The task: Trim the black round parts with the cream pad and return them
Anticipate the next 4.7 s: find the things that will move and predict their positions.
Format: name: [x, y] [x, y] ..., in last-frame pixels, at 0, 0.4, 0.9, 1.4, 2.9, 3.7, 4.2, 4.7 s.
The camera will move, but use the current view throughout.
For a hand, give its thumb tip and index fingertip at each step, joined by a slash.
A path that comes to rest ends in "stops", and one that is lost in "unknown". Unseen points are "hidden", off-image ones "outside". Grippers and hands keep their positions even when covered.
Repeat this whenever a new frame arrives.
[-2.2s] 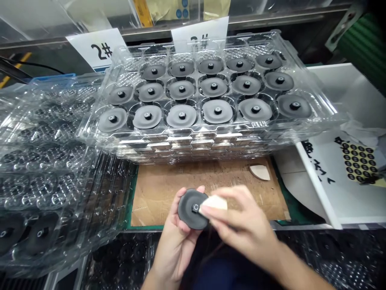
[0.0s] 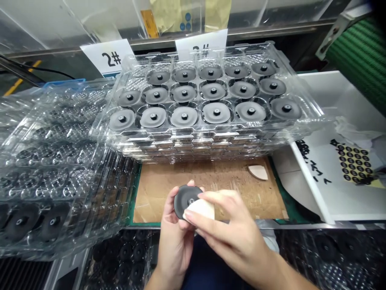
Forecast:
black round part: [189, 202] [190, 193] [191, 185] [199, 201] [209, 215] [221, 228] [205, 202] [210, 201]
cream wedge-shaped pad: [200, 212] [206, 199] [230, 217] [211, 211] [211, 234] [221, 202] [229, 196] [232, 194]
left hand: [190, 210]/[179, 187] [191, 205]/[176, 180] [182, 192]/[186, 173] [194, 201]/[195, 183] [214, 224]/[207, 193] [215, 237]/[216, 205] [198, 207]/[196, 183] [202, 202]/[202, 183]
right hand: [203, 216]/[184, 208] [211, 216]/[193, 208] [232, 205]/[225, 215] [209, 205]/[198, 210] [219, 230]/[203, 228] [224, 217]/[204, 222] [230, 188]/[224, 186] [234, 192]/[227, 183]

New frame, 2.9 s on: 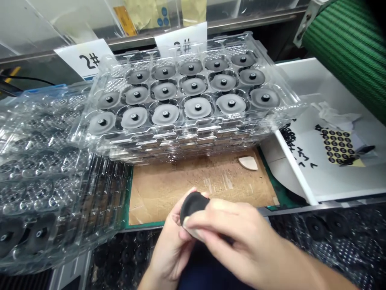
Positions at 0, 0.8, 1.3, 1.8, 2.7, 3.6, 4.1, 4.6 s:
black round part: [195, 212] [204, 223] [192, 199] [197, 198] [197, 216] [205, 222] [207, 224] [194, 211]
cream wedge-shaped pad: [193, 230] [200, 198] [221, 190] [223, 189] [196, 234] [216, 197] [204, 206] [176, 227]
left hand: [198, 219]/[194, 191] [196, 233]/[202, 201] [182, 205]/[184, 182] [188, 199]/[190, 181] [201, 225]/[195, 191] [199, 222]/[215, 200] [203, 219]/[209, 197] unknown
right hand: [201, 225]/[186, 225] [200, 212]/[184, 219] [222, 183]/[216, 182] [224, 186]/[218, 178] [213, 228]/[195, 221] [218, 195]/[210, 193] [210, 217]/[187, 218] [198, 211]/[181, 215]

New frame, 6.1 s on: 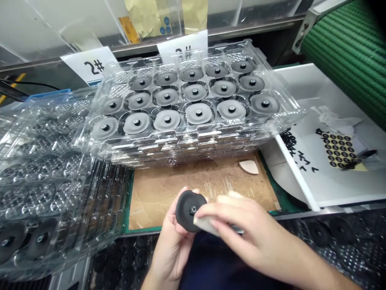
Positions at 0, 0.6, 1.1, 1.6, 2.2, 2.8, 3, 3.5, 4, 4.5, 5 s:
black round part: [192, 211] [186, 222] [196, 226] [196, 234] [192, 223] [192, 218] [193, 222] [188, 228] [187, 214] [196, 209] [192, 225]
cream wedge-shaped pad: [207, 225] [211, 203] hidden hidden [238, 202] [173, 234] [210, 225] [216, 193] [219, 194] [217, 194] [201, 248]
left hand: [188, 216]/[185, 191] [169, 231]/[181, 197] [183, 236]/[194, 202] [188, 233]/[193, 200] [188, 246]/[184, 196] [189, 226]/[191, 198] [185, 239]/[186, 201] [168, 233]/[186, 201] [166, 222]/[184, 193] [188, 220]/[191, 193] [191, 236]/[191, 201]
right hand: [207, 222]/[191, 223] [214, 198]/[206, 197] [210, 220]/[188, 226] [205, 224]/[184, 227] [237, 203]/[229, 186] [194, 247]/[173, 236] [218, 227]/[202, 223] [219, 188]/[212, 185] [218, 196]/[217, 190] [215, 200]/[209, 186] [195, 234]/[178, 238]

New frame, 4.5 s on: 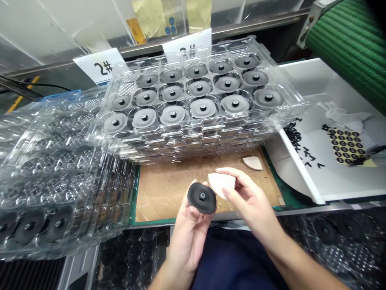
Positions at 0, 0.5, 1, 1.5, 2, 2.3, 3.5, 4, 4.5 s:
black round part: [201, 197] [197, 211] [210, 209] [208, 210] [205, 211] [208, 211] [210, 232] [212, 224] [205, 222]
cream wedge-shaped pad: [221, 184] [207, 229] [229, 204] [224, 201] [222, 200] [225, 192] hidden [233, 185] hidden
left hand: [194, 206]/[196, 184] [197, 219]/[197, 191] [202, 229]/[203, 188] unknown
right hand: [219, 190]/[214, 177] [201, 217]/[185, 220] [233, 211]/[216, 205] [212, 212]/[194, 215] [225, 200]/[219, 197] [226, 193]/[220, 189] [212, 188]/[200, 187] [229, 198]/[219, 190] [207, 201]/[191, 206]

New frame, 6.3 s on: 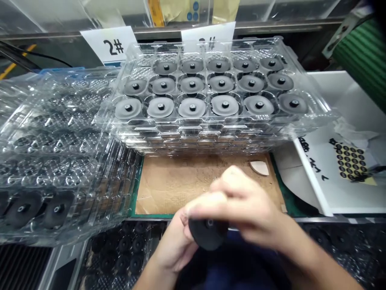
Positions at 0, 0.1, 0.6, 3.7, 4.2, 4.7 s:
black round part: [208, 226] [205, 221] [194, 217] [138, 69] stops
cream wedge-shaped pad: [217, 180] [218, 174] [216, 187] stops
left hand: [208, 222]/[214, 198] [195, 222]/[210, 197] [166, 212]/[189, 187] unknown
right hand: [215, 203]/[196, 210] [223, 177]/[210, 177] [224, 180]/[220, 178] unknown

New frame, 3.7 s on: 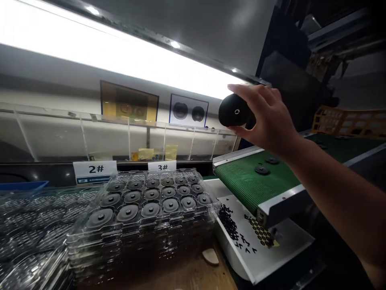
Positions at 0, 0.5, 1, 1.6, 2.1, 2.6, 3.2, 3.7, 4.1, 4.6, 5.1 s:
cream wedge-shaped pad: outside outside outside outside [178, 277] [165, 285] [166, 279] [185, 242] [173, 250] [179, 276] [180, 257]
black round part: [235, 112] [217, 188] outside [144, 288] [150, 270] [152, 271] [154, 269] [163, 260] [165, 268] [160, 274] [164, 266]
right hand: [229, 123]/[227, 91] [222, 201]/[201, 176] outside outside/[177, 288] [178, 282]/[175, 271] [168, 280]/[159, 272] [170, 271]/[160, 269] [185, 256]/[178, 244] [179, 263]/[168, 260] [181, 274]/[169, 267] [182, 277]/[171, 267]

